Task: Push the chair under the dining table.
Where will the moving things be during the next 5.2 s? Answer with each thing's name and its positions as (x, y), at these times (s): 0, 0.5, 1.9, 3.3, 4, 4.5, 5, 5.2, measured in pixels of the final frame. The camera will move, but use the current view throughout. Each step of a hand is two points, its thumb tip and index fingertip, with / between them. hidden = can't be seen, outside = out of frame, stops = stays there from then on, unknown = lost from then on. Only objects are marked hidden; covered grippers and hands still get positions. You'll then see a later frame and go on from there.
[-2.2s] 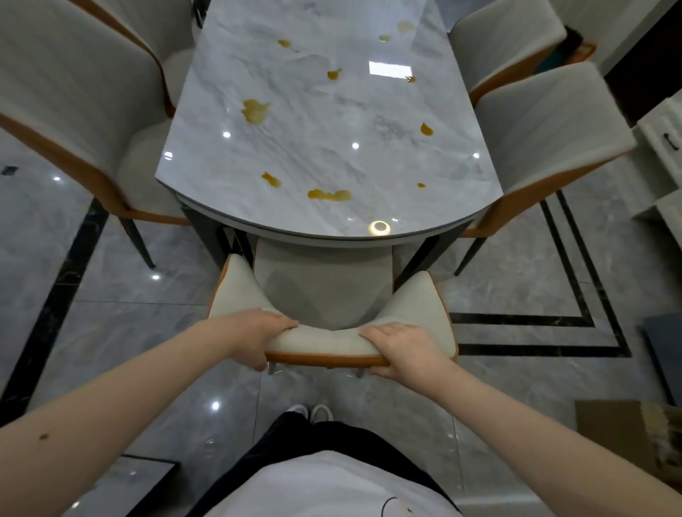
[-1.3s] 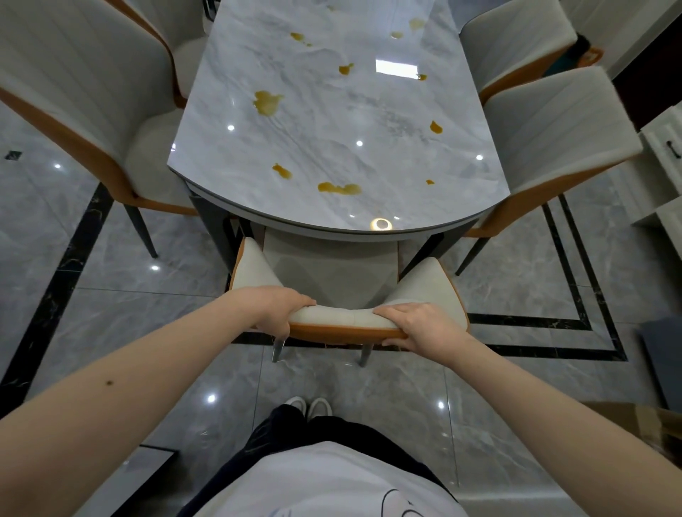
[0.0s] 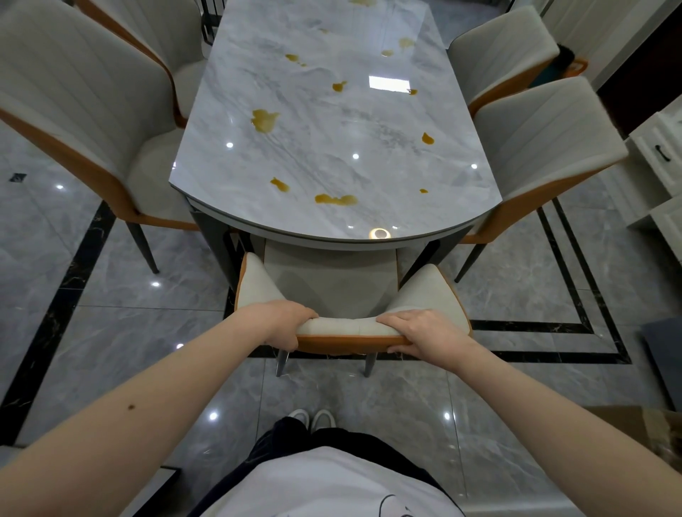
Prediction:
grey and orange dining chair: (341, 309) (340, 309) outside stops
grey and orange dining chair: (543, 155) (543, 155) (543, 155) (543, 140) (516, 161) (510, 170) (504, 172) (504, 170)
left hand: (291, 343)/(320, 319) (290, 344)/(321, 318) (467, 328)/(482, 302) (624, 142)/(594, 130) (616, 145)/(580, 142) (604, 142)/(574, 139) (605, 138)/(594, 146) (611, 138)/(597, 142)
right hand: (384, 345)/(371, 312) (384, 345)/(372, 312) (517, 317)/(510, 297) (636, 127)/(614, 120) (594, 119)/(579, 116) (584, 111)/(570, 108) (583, 104)/(572, 106) (584, 103)/(573, 104)

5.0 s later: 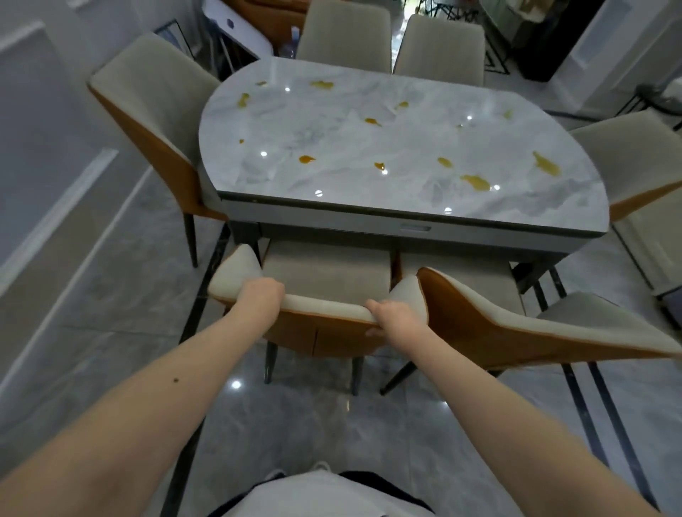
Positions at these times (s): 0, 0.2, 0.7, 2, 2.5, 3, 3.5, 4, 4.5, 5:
grey and orange dining chair: (322, 307) (325, 308) (331, 309) (334, 306) (296, 305) stops
grey and orange dining chair: (511, 320) (511, 320) (511, 320) (511, 320) (499, 318) (511, 322) (516, 326) (523, 328) (535, 334) (542, 336)
left hand: (267, 300)/(264, 296) (270, 318)/(270, 302) (280, 316)/(286, 297) (312, 327)/(316, 301) (474, 336)/(484, 293) (508, 335)/(514, 307) (508, 333)/(513, 312) (511, 338)/(518, 313) (511, 345)/(518, 319) (510, 345)/(516, 319)
right hand: (368, 329)/(363, 310) (371, 331)/(367, 311) (387, 333)/(380, 311) (402, 333)/(396, 304) (530, 350)/(532, 312) (584, 346)/(570, 318) (588, 342)/(577, 327) (593, 344)/(580, 330) (596, 351)/(580, 335) (595, 353)/(581, 337)

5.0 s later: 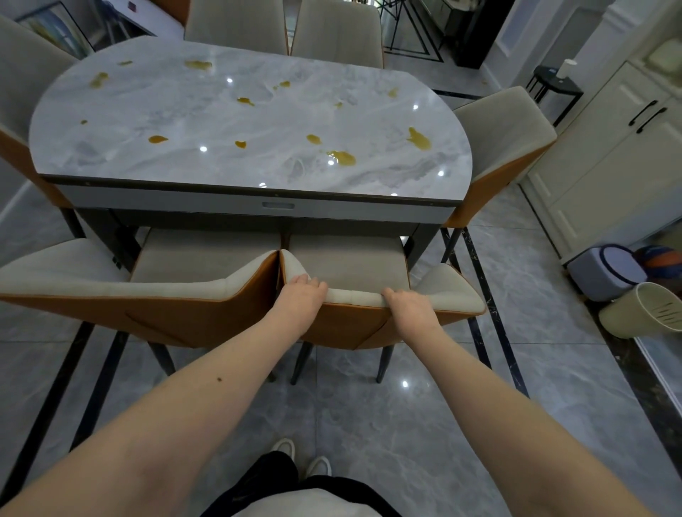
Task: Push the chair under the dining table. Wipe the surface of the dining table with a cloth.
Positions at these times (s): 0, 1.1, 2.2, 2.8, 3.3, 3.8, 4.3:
grey and orange dining chair: (358, 298) (346, 284) stops
left hand: (312, 308)/(323, 283) (414, 417)/(434, 415) unknown
right hand: (396, 309)/(387, 295) outside/(500, 495) unknown

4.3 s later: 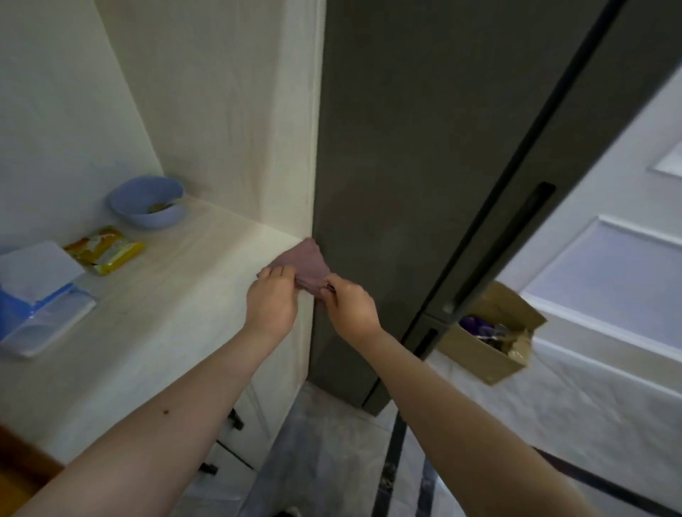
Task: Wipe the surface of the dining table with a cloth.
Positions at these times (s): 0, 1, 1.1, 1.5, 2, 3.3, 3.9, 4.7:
mauve cleaning cloth: (304, 265) outside outside outside outside outside outside outside
left hand: (286, 280)/(290, 278) outside outside outside outside outside outside outside
right hand: (326, 288)/(322, 288) outside outside outside outside outside outside outside

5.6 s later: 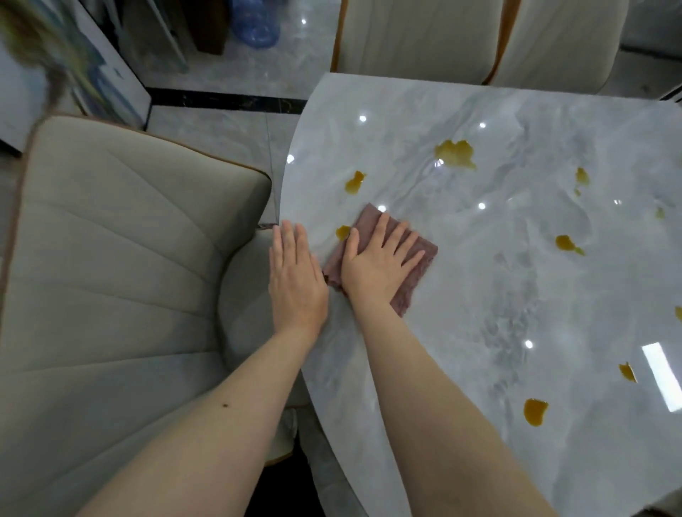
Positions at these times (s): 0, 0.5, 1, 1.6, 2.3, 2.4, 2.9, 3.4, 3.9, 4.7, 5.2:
mauve cleaning cloth: (382, 259) (380, 287) (401, 297) (375, 293) (360, 299) (360, 294) (366, 257) (369, 233) (357, 220) (360, 215) (334, 210)
left hand: (307, 253)/(291, 224) (307, 250)/(291, 224) (304, 251)/(290, 224) (310, 248)/(294, 214) (307, 218)/(298, 180) (306, 198)/(300, 173) (340, 137)/(347, 115) (344, 143)/(355, 124) (344, 140)/(357, 121) (342, 146)/(357, 127) (356, 147)/(377, 130)
right hand: (356, 232)/(388, 216) (356, 266)/(358, 239) (373, 284)/(370, 252) (348, 269)/(359, 238) (353, 262)/(387, 257) (358, 255)/(394, 258) (371, 221)/(404, 231) (374, 203)/(406, 202) (350, 192)/(373, 180) (366, 184)/(398, 191) (344, 176)/(377, 183)

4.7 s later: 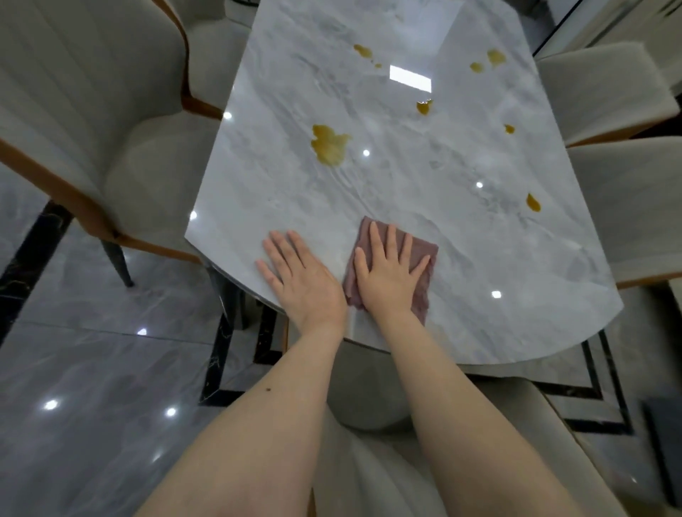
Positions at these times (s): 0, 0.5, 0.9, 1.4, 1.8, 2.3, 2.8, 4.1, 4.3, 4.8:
mauve cleaning cloth: (390, 270) (385, 294) (356, 240) (356, 175) (342, 166) (327, 168) (333, 181) (331, 172) (297, 153) (331, 169)
left hand: (310, 259)/(286, 233) (318, 245)/(298, 213) (280, 178)/(282, 169) (296, 127)/(290, 96) (289, 121)/(289, 98) (285, 116)/(288, 99) (282, 113)/(282, 96) (249, 123)/(252, 105) (247, 124)/(250, 106) (249, 119)/(251, 100)
right hand: (358, 250)/(372, 223) (351, 270)/(364, 240) (332, 212)/(355, 190) (339, 146)/(368, 141) (320, 146)/(334, 129) (301, 153)/(307, 134) (309, 168)/(315, 146) (308, 149)/(324, 131) (269, 132)/(282, 112) (311, 145)/(330, 129)

